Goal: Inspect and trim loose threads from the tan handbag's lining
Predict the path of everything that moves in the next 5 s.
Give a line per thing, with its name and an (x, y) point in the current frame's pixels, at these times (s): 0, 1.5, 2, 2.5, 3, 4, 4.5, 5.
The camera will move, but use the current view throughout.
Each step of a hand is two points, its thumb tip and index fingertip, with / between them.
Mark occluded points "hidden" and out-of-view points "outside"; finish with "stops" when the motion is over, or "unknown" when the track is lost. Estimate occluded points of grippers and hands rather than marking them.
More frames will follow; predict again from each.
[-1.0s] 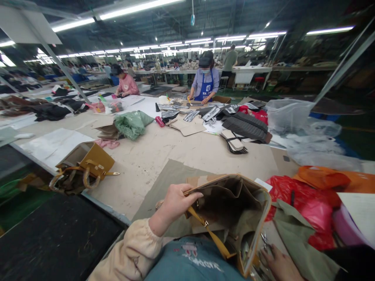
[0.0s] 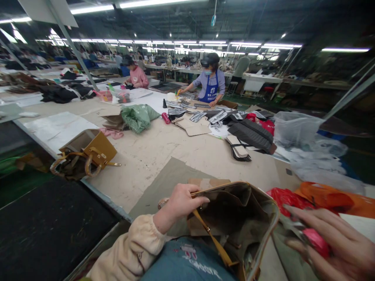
tan handbag with dark lining: (233, 225) (228, 234) stops
small metal thread snips: (296, 231) (209, 195) stops
right hand: (296, 244)/(290, 214) (223, 196)/(219, 192) (225, 192)/(217, 190) (223, 192)/(217, 189) (222, 192)/(217, 189) (221, 192)/(220, 192) (221, 193)/(219, 192) (220, 193)/(222, 194)

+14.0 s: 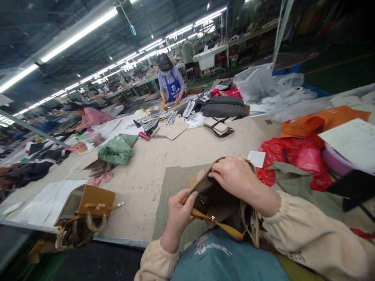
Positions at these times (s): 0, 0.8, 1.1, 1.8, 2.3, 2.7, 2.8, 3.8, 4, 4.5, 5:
left hand: (196, 194)/(198, 194) (194, 193)/(195, 195) (195, 193)/(196, 194) (198, 198)/(198, 192) (206, 190)/(205, 175) (200, 181)/(202, 185) (201, 181)/(203, 185) (202, 182)/(199, 186) (201, 181)/(198, 186) (210, 169)/(209, 170) (209, 167)/(210, 172)
right hand: (211, 172)/(216, 174) (211, 171)/(216, 174) (212, 171)/(215, 169) (211, 172)/(213, 174) (210, 170)/(213, 173) (222, 170)/(221, 166) (221, 168)/(220, 164) (216, 161)/(219, 162) (216, 161)/(219, 162) (217, 163)/(219, 160) (220, 159)/(221, 159)

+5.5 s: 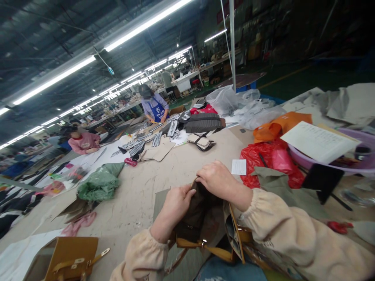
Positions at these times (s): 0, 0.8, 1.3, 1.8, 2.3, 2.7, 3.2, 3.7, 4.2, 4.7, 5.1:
tan handbag with dark lining: (206, 226) (203, 221) (201, 219) (199, 218) (196, 200) (199, 235) (208, 232) (205, 231) (197, 231) stops
left hand: (193, 191)/(194, 195) (193, 182)/(192, 187) (196, 185)/(196, 178) (192, 177)/(189, 182) (168, 167)/(166, 177) (163, 230)/(160, 247) (186, 219)/(181, 207) (184, 201)/(182, 205) (179, 202)/(176, 210) (179, 199)/(174, 206) (181, 198)/(177, 204)
right hand: (198, 178)/(202, 180) (195, 179)/(199, 179) (223, 208)/(230, 175) (225, 240)/(232, 196) (220, 180)/(205, 170) (220, 199)/(202, 191) (215, 212)/(203, 188) (212, 215)/(203, 192) (211, 207)/(205, 192) (212, 203)/(207, 196) (212, 198)/(208, 196)

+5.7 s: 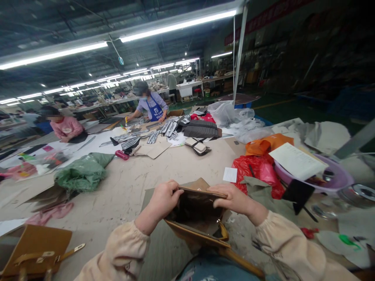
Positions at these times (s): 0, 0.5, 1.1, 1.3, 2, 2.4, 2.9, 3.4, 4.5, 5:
tan handbag with dark lining: (198, 220) (198, 222) (197, 223) (195, 223) (196, 222) (197, 224) (196, 228) (194, 229) (195, 215) (196, 220)
left hand: (182, 190)/(177, 196) (182, 191)/(179, 197) (181, 192)/(180, 197) (181, 194)/(180, 198) (183, 189)/(180, 194) (184, 189)/(181, 193) (182, 189)/(180, 193) (184, 190)/(182, 193) (162, 197)/(164, 171) (181, 196)/(181, 189)
right hand: (214, 206)/(206, 194) (217, 197)/(209, 195) (208, 208)/(201, 192) (205, 200)/(200, 194) (206, 194)/(204, 196) (207, 196)/(206, 199) (196, 196)/(199, 196) (195, 195)/(206, 203) (192, 183)/(200, 188) (193, 189)/(200, 194)

